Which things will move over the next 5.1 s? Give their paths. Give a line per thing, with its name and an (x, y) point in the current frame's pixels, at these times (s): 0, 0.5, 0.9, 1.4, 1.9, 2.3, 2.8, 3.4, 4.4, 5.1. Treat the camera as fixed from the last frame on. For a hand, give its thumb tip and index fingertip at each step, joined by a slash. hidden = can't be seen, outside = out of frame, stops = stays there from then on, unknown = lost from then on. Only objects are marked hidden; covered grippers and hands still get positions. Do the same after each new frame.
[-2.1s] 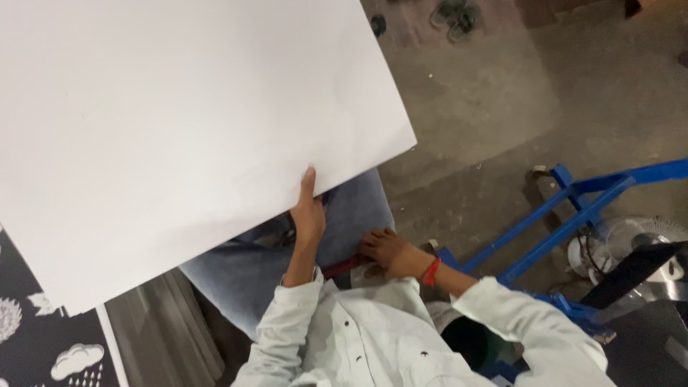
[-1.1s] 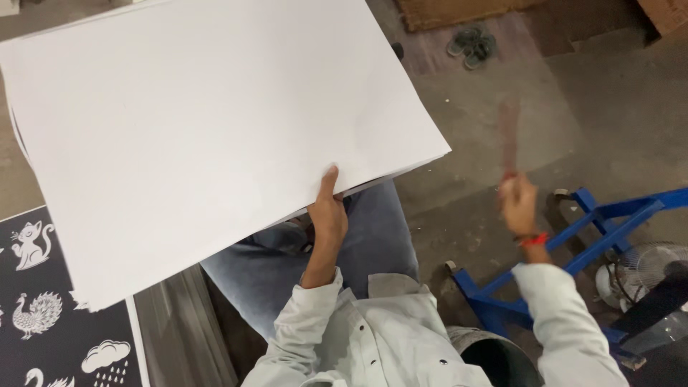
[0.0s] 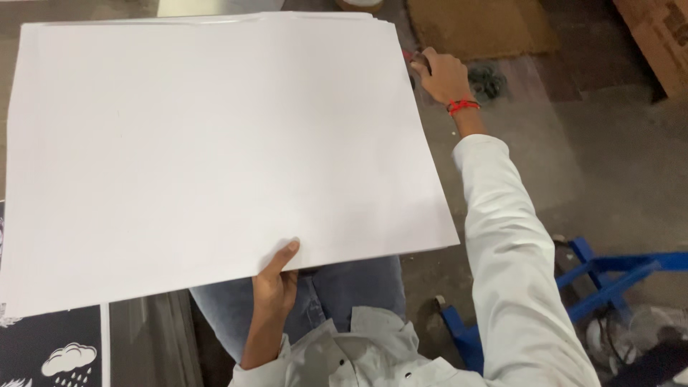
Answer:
long red knife with wooden handle: (415, 59) (375, 195) (338, 322) (311, 304) stops
bunch of black picture sheets with white backs: (220, 156) (185, 128) (174, 134) (318, 141) (204, 133) (278, 95) (240, 136) (211, 153) (189, 126) (152, 98)
left hand: (294, 245)/(287, 232) (278, 230)/(280, 225) (276, 225)/(280, 215) (365, 280)/(368, 264) (42, 255)/(39, 245) (57, 228)/(84, 223) (45, 213)/(69, 213) outside (11, 252)/outside outside
right hand: (415, 65)/(424, 62) (439, 72)/(439, 58) (355, 306)/(346, 293) (488, 213)/(474, 185) unknown

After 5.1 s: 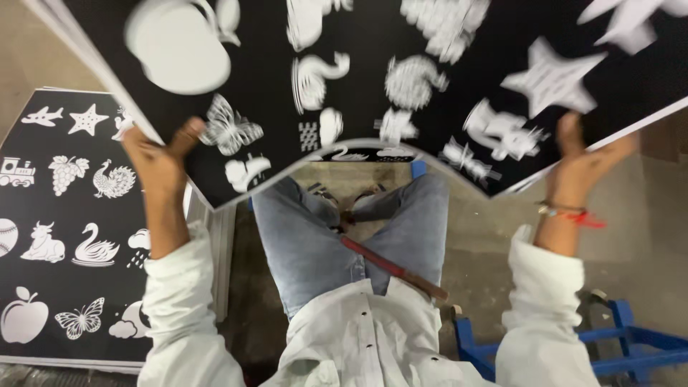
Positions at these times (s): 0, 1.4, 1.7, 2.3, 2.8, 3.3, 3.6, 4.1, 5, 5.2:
bunch of black picture sheets with white backs: (365, 43) (388, 76) (372, 112) (386, 130) (389, 161) (375, 121) (371, 123) (386, 123) (381, 111) (384, 117)
left hand: (203, 124)/(189, 124) (195, 128)/(169, 113) (216, 162)/(200, 153) (231, 192)/(224, 169) (219, 206)/(210, 177) (221, 161)/(218, 153) (224, 169)/(221, 161) (241, 197)/(232, 174) (256, 181)/(248, 171) (256, 180)/(249, 171)
right hand: (569, 117)/(607, 111) (583, 133)/(620, 130) (530, 184)/(548, 171) (663, 60)/(637, 53) outside/(673, 66) (637, 77)/(629, 77) (531, 111)/(541, 102) (531, 178)/(540, 167) (472, 221)/(483, 215) (471, 225)/(482, 218)

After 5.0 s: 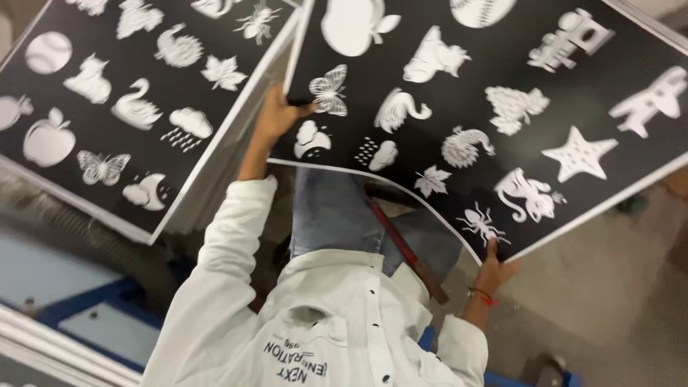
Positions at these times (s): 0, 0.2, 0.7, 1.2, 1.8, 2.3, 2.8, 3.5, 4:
bunch of black picture sheets with white backs: (468, 97) (470, 104) (396, 28) (152, 34) (159, 57) (163, 59) (150, 53) (143, 38) (103, 29)
left hand: (316, 111)/(313, 97) (317, 109)/(314, 98) (264, 138)/(258, 127) (145, 166)/(130, 161) (145, 179)/(132, 192) (151, 182)/(121, 212) (142, 193)/(113, 217) (136, 188)/(102, 208) (109, 183)/(73, 198)
right hand: (493, 241)/(507, 240) (491, 243)/(504, 242) (511, 196)/(524, 194) outside outside outside outside/(306, 1) outside (168, 82)/(159, 61)

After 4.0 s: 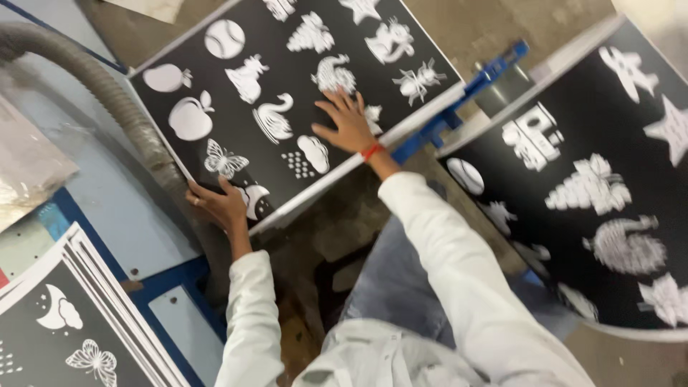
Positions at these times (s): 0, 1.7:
bunch of black picture sheets with white backs: (290, 75) (401, 151)
roll of black picture sheets: (586, 183) (604, 173)
left hand: (221, 180)/(187, 183) outside
right hand: (315, 124)/(316, 102) (545, 341)/(538, 333)

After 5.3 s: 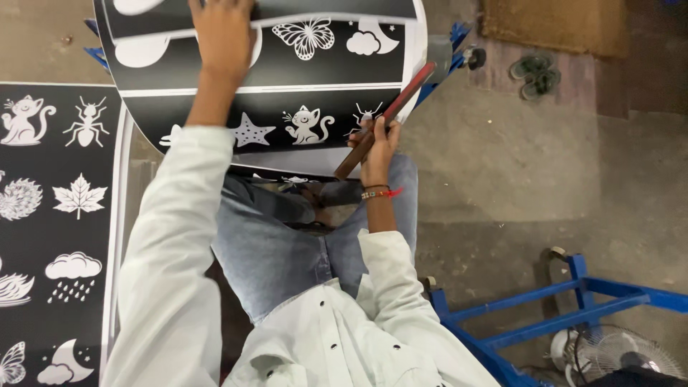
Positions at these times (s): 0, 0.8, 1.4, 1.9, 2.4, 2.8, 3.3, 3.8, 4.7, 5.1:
long red knife with wooden handle: (385, 120) (249, 145) (365, 122) (386, 143) (283, 136) (323, 135) (389, 124) (239, 149) (349, 130) (396, 123)
roll of black picture sheets: (269, 97) (279, 118) (271, 118) (273, 115) (275, 116) (279, 118) (274, 115) (269, 116) (262, 117) (267, 106)
thin bunch of black picture sheets: (269, 9) (278, 27) (268, 6) (272, 31) (274, 41) (289, 43) (274, 45) (274, 30) (274, 3) (263, 27)
left hand: (243, 27)/(247, 4) (292, 75)/(275, 34) (253, 34)/outside (258, 60)/(263, 25) (254, 67)/(259, 32) (263, 70)/(272, 41) (253, 66)/(258, 31) unknown
right hand: (381, 119)/(380, 122) (234, 123)/(233, 117) (371, 119)/(362, 118) (397, 125)/(386, 119) (283, 141)/(279, 129) (317, 138)/(317, 135) (378, 116)/(375, 121) (230, 124)/(226, 121) (345, 128)/(343, 134) (392, 119)/(388, 124)

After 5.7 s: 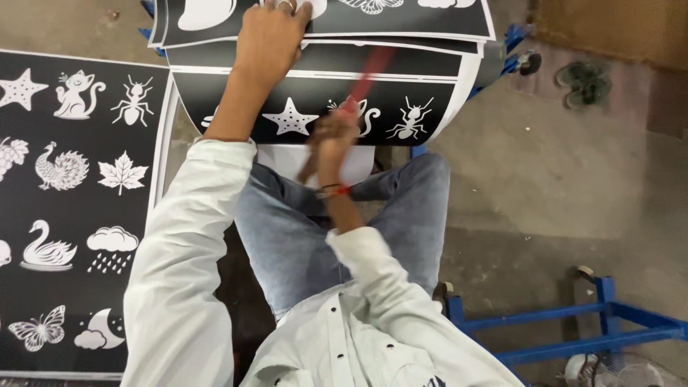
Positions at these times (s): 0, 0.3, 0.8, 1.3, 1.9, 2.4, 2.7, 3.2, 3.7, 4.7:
long red knife with wooden handle: (346, 113) (434, 113) (387, 102) (439, 98) (341, 87) (248, 78) (302, 93) (466, 65) (450, 113) (404, 163)
roll of black picture sheets: (317, 91) (315, 86) (313, 83) (321, 80) (306, 90) (306, 90) (306, 90) (306, 90) (304, 94) (301, 101)
thin bunch of black picture sheets: (323, 13) (323, 14) (327, 15) (328, 23) (342, 7) outside (350, 2) (311, 19) (309, 26) (310, 29)
left hand: (295, 43)/(301, 9) (297, 43)/(304, 3) (294, 40)/(300, 16) (296, 44)/(306, 11) (300, 35)/(298, 17) (304, 19)/(304, 12) (308, 16)/(304, 8) (285, 36)/(291, 21) (279, 46)/(289, 28) (280, 52)/(291, 14)
right hand: (342, 112)/(337, 115) (428, 107)/(423, 107) (378, 99)/(373, 94) (434, 91)/(428, 94) (300, 147)/(294, 137) (251, 107)/(246, 89) (316, 112)/(307, 88) (470, 73)/(474, 74) (454, 123)/(459, 131) (414, 165)/(411, 159)

